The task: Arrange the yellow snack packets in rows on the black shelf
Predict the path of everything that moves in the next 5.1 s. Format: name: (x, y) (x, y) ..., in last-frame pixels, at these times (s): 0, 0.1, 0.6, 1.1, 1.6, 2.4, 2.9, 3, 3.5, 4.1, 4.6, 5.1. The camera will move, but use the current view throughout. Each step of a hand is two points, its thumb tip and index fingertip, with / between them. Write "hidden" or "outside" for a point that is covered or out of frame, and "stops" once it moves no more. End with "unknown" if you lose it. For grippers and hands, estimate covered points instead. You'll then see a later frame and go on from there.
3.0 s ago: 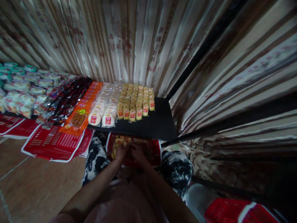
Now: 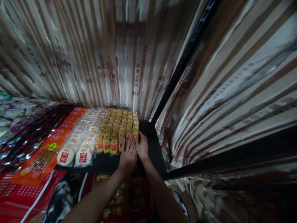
yellow snack packet: hidden hidden hidden hidden hidden (109, 201) (117, 198) (118, 192) (135, 171) (148, 132) (143, 120) (140, 118)
left hand: (136, 153)/(138, 143) (136, 153)/(138, 143) (136, 155)/(139, 145) (130, 193)/(135, 189) (98, 194)/(101, 193) (99, 206)/(107, 199) (111, 205)/(113, 196) (113, 201)/(115, 193) (133, 179)/(132, 174) (147, 144)/(148, 139) (147, 134)/(145, 129) (146, 133)/(145, 129)
right hand: (136, 136)/(138, 132) (137, 137)/(138, 132) (138, 139)/(140, 133) (134, 163)/(132, 157) (107, 201)/(104, 198) (113, 195)/(110, 196) (123, 185)/(121, 187) (125, 182)/(123, 180) (134, 178)/(135, 166) (149, 137)/(151, 131) (145, 124)/(146, 121) (142, 121)/(142, 121)

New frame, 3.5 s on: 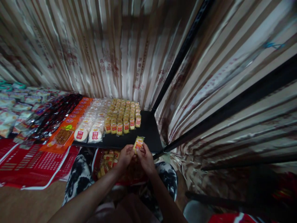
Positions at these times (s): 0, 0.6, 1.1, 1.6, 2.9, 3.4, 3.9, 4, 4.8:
yellow snack packet: (138, 144) (148, 118) (145, 110) (142, 108) stops
left hand: (137, 149)/(136, 147) (148, 126)/(148, 123) (148, 119)/(146, 116) (147, 119)/(146, 116) (107, 168)/(108, 166) (107, 169)/(108, 167) (109, 164)/(112, 155) (111, 163)/(114, 155) (126, 154)/(128, 149)
right hand: (137, 149)/(138, 142) (149, 122)/(151, 118) (146, 112)/(147, 110) (144, 110)/(144, 110) (117, 171)/(114, 167) (110, 172)/(109, 168) (118, 162)/(116, 159) (121, 162)/(119, 159) (141, 153)/(134, 155)

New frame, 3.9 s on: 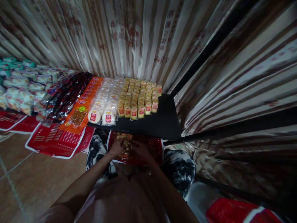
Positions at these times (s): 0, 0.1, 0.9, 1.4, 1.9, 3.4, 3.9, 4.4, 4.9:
yellow snack packet: hidden hidden (147, 140) (156, 133) (168, 118) (159, 95) stops
left hand: (123, 146)/(126, 138) (125, 146)/(127, 139) (142, 141)/(144, 136) (155, 134)/(151, 135) (168, 122)/(166, 124) (168, 105)/(165, 101) (168, 108)/(167, 104) (158, 147)/(162, 137) (120, 149)/(121, 147)
right hand: (132, 146)/(130, 143) (135, 146)/(133, 143) (158, 142)/(150, 142) unknown

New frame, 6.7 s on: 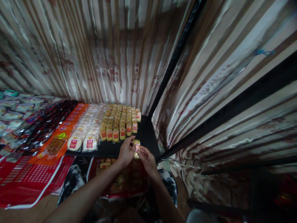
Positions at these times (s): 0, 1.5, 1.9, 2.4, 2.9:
yellow snack packet: (136, 149) (139, 118) stops
left hand: (134, 145)/(136, 137) (140, 135)/(142, 130) (139, 134)/(142, 131) stops
right hand: (138, 151)/(138, 147) (141, 121)/(141, 118) (141, 118)/(143, 116) (140, 117)/(140, 114) (140, 117)/(140, 114)

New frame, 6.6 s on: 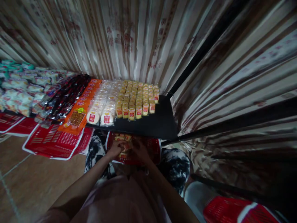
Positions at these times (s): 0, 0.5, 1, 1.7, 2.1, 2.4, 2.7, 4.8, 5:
yellow snack packet: (126, 146) (137, 147) (153, 132) (164, 107) (160, 101) (158, 101) stops
left hand: (123, 149)/(127, 143) (133, 144)/(137, 139) (148, 137)/(151, 130) (160, 121)/(164, 113) (157, 119)/(160, 111) (157, 118)/(160, 111) (157, 119)/(160, 111) (120, 139)/(122, 137) (122, 141)/(125, 137)
right hand: (132, 146)/(133, 139) (142, 149)/(139, 146) (157, 139)/(155, 132) (165, 110)/(165, 107) (161, 103)/(162, 101) (159, 103)/(159, 102) (158, 103)/(159, 102) (127, 136)/(125, 138) (130, 138)/(129, 138)

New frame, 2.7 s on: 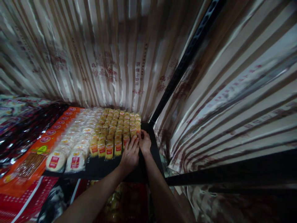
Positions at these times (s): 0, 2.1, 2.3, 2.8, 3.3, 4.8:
yellow snack packet: hidden hidden hidden (103, 197) (115, 201) (145, 143)
left hand: (138, 154)/(141, 144) (95, 185)/(98, 180) (94, 191)/(100, 181) (96, 212)/(101, 203) (110, 214)/(113, 210) (139, 158)/(141, 149)
right hand: (139, 134)/(140, 131) (103, 180)/(101, 183) (106, 184)/(105, 183) (116, 203)/(116, 194) (129, 206)/(126, 190) (146, 151)/(147, 144)

